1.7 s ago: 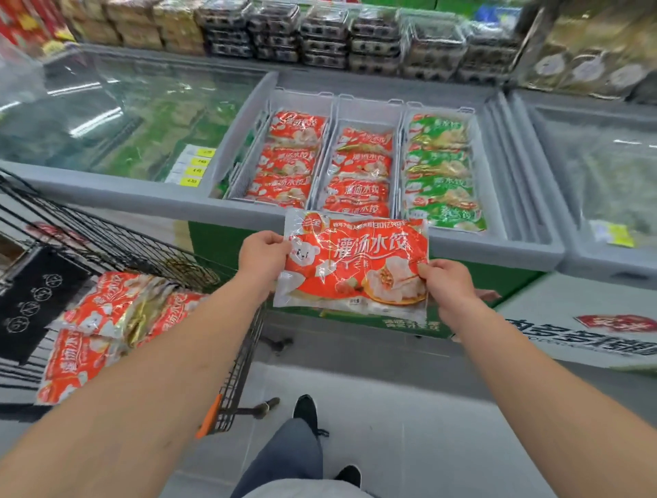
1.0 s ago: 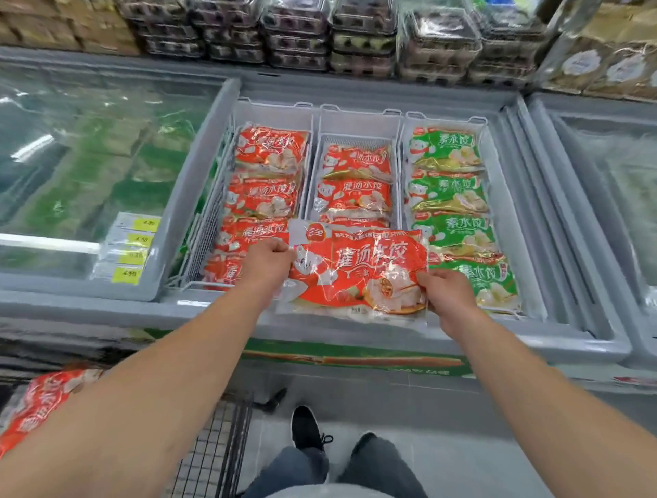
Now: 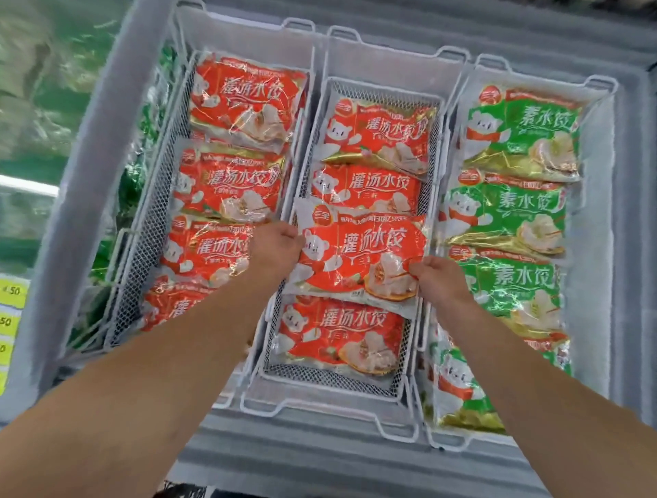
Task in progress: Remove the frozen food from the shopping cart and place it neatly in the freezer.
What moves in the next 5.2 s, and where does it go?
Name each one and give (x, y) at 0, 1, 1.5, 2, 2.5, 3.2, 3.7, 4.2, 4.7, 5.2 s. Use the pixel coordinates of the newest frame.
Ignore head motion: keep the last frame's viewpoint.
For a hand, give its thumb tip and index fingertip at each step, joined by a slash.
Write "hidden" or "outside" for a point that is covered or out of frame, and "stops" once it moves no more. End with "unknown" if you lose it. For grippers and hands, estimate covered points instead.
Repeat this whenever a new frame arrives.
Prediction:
red and gold dumpling bag: (79, 472) (79, 472) (79, 472) (79, 472) (79, 472) (79, 472) (79, 472) (82, 466) (95, 495) (96, 491)
left hand: (298, 239)/(299, 238) (319, 286)/(314, 253) (297, 400)/(276, 355) outside outside outside outside outside outside outside
right hand: (407, 267)/(406, 269) (377, 309)/(389, 279) (376, 428)/(382, 372) outside outside outside outside/(93, 491) (122, 462)/(124, 460) (134, 487)/(158, 469) (128, 437)/(140, 432)

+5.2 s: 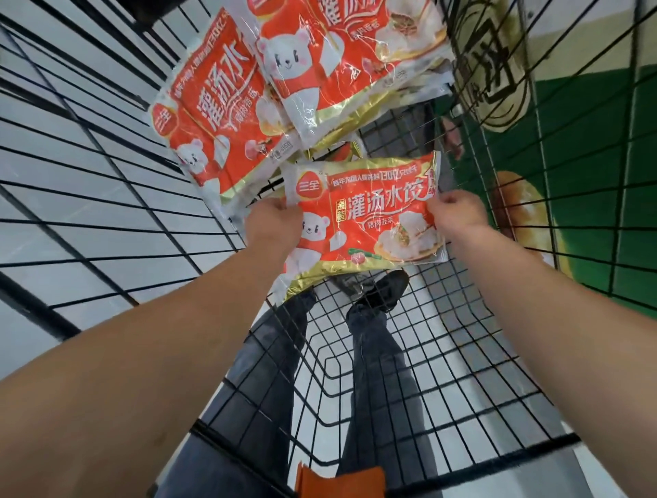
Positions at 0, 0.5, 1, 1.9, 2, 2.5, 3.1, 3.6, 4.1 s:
red and gold dumpling bag: (364, 216) (367, 243) (422, 349) outside outside outside outside outside outside
left hand: (290, 212)/(291, 222) (300, 200)/(290, 210) (336, 293)/(318, 267) unknown
right hand: (427, 197)/(429, 203) (443, 257)/(440, 261) (570, 460)/(549, 454) outside outside outside outside outside outside

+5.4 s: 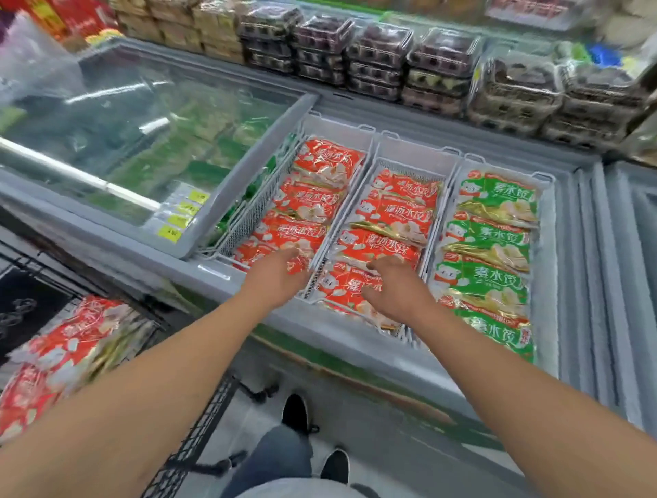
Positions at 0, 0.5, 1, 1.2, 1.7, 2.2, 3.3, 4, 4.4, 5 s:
red and gold dumpling bag: hidden hidden (117, 416) (117, 416) (117, 416) (112, 415) (164, 384) (119, 397) (110, 415) outside
left hand: (308, 270)/(296, 251) (131, 366)/(123, 340) outside outside (10, 444)/(5, 440) (80, 419)/(76, 417) (110, 410)/(113, 412) (53, 410)/(54, 411) (29, 415)/(25, 415) (131, 481)/outside
right hand: (362, 288)/(369, 261) (203, 350)/(208, 321) (33, 428)/(55, 391) (29, 440)/(56, 406) (84, 406)/(98, 390) (127, 393)/(137, 381) (182, 356)/(182, 360) (158, 381)/(148, 385) (163, 414)/(153, 418) outside

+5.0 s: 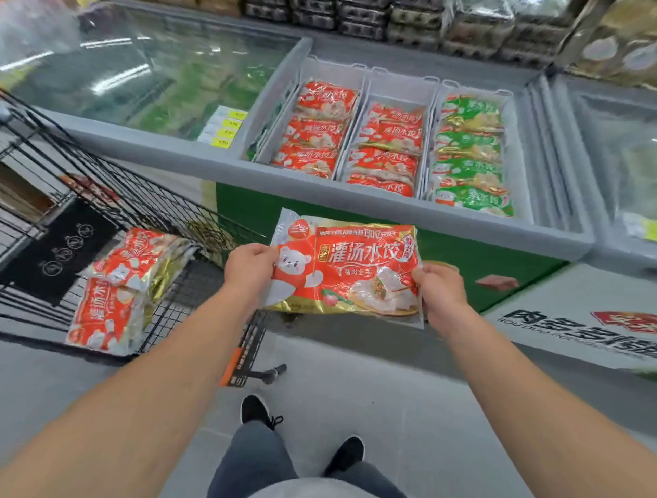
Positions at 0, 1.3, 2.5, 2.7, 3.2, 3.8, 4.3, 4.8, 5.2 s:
red and gold dumpling bag: (346, 268) (401, 126) (396, 104) (395, 108) (395, 109) (395, 109) (395, 109) hidden hidden
black wire shopping cart: (128, 267) (128, 267) (128, 267) (128, 267) (128, 267) (128, 267) (128, 267) (150, 279) (158, 290)
left hand: (278, 251)/(281, 260) (366, 102)/(363, 113) (380, 112)/(378, 105) (381, 122)/(378, 109) (375, 107)/(369, 105) (344, 121)/(330, 118) (263, 217)/(246, 211) (254, 309)/(245, 305) (253, 319)/(258, 318)
right hand: (412, 276)/(405, 275) (442, 129)/(437, 129) (409, 115)/(414, 112) (402, 127)/(408, 119) (403, 119)/(408, 115) (376, 137)/(377, 129) (296, 207)/(285, 198) (272, 279)/(265, 280) (267, 276)/(267, 281)

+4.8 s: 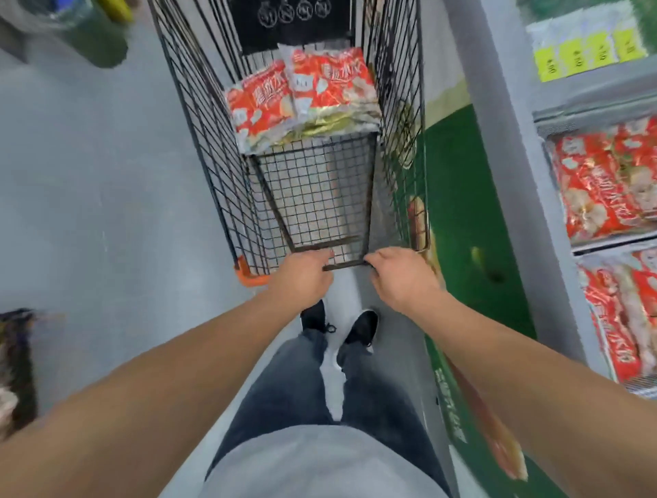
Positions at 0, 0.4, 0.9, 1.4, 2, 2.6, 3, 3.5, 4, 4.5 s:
red dumpling bag with white edges: (331, 80) (331, 80) (331, 80) (331, 80) (331, 80) (331, 80) outside (292, 14) (278, 24) (300, 23)
black wire shopping cart: (313, 118) (310, 133) (297, 88) (293, 42) (294, 30) stops
left hand: (328, 271)/(330, 253) (321, 268)/(327, 270) (302, 200)/(310, 205) (292, 135)/(295, 143) (302, 95)/(301, 95) outside outside outside outside outside
right hand: (373, 270)/(370, 257) (376, 255)/(373, 255) (360, 192)/(357, 196) (351, 123)/(345, 128) (345, 90)/(346, 93) outside/(306, 1) (315, 4)/(315, 4) outside/(343, 5) outside outside

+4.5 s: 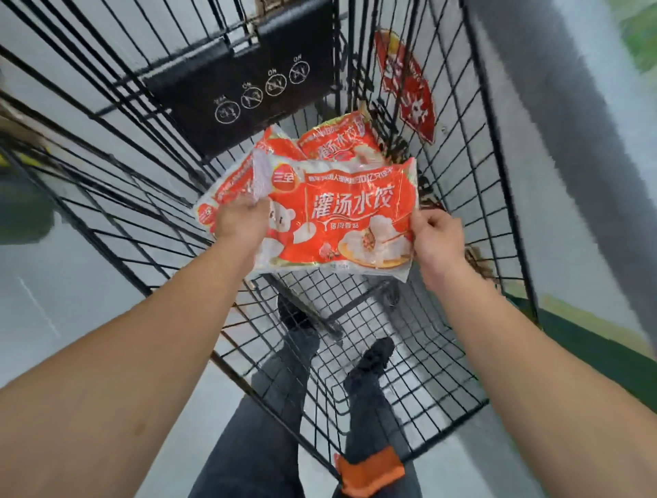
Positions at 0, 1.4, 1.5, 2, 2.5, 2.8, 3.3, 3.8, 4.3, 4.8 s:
red dumpling bag with white edges: (335, 216) outside outside outside outside outside outside outside stops
left hand: (266, 198)/(267, 203) outside outside outside outside outside outside outside outside outside
right hand: (414, 208)/(406, 219) outside outside outside outside outside outside outside outside outside

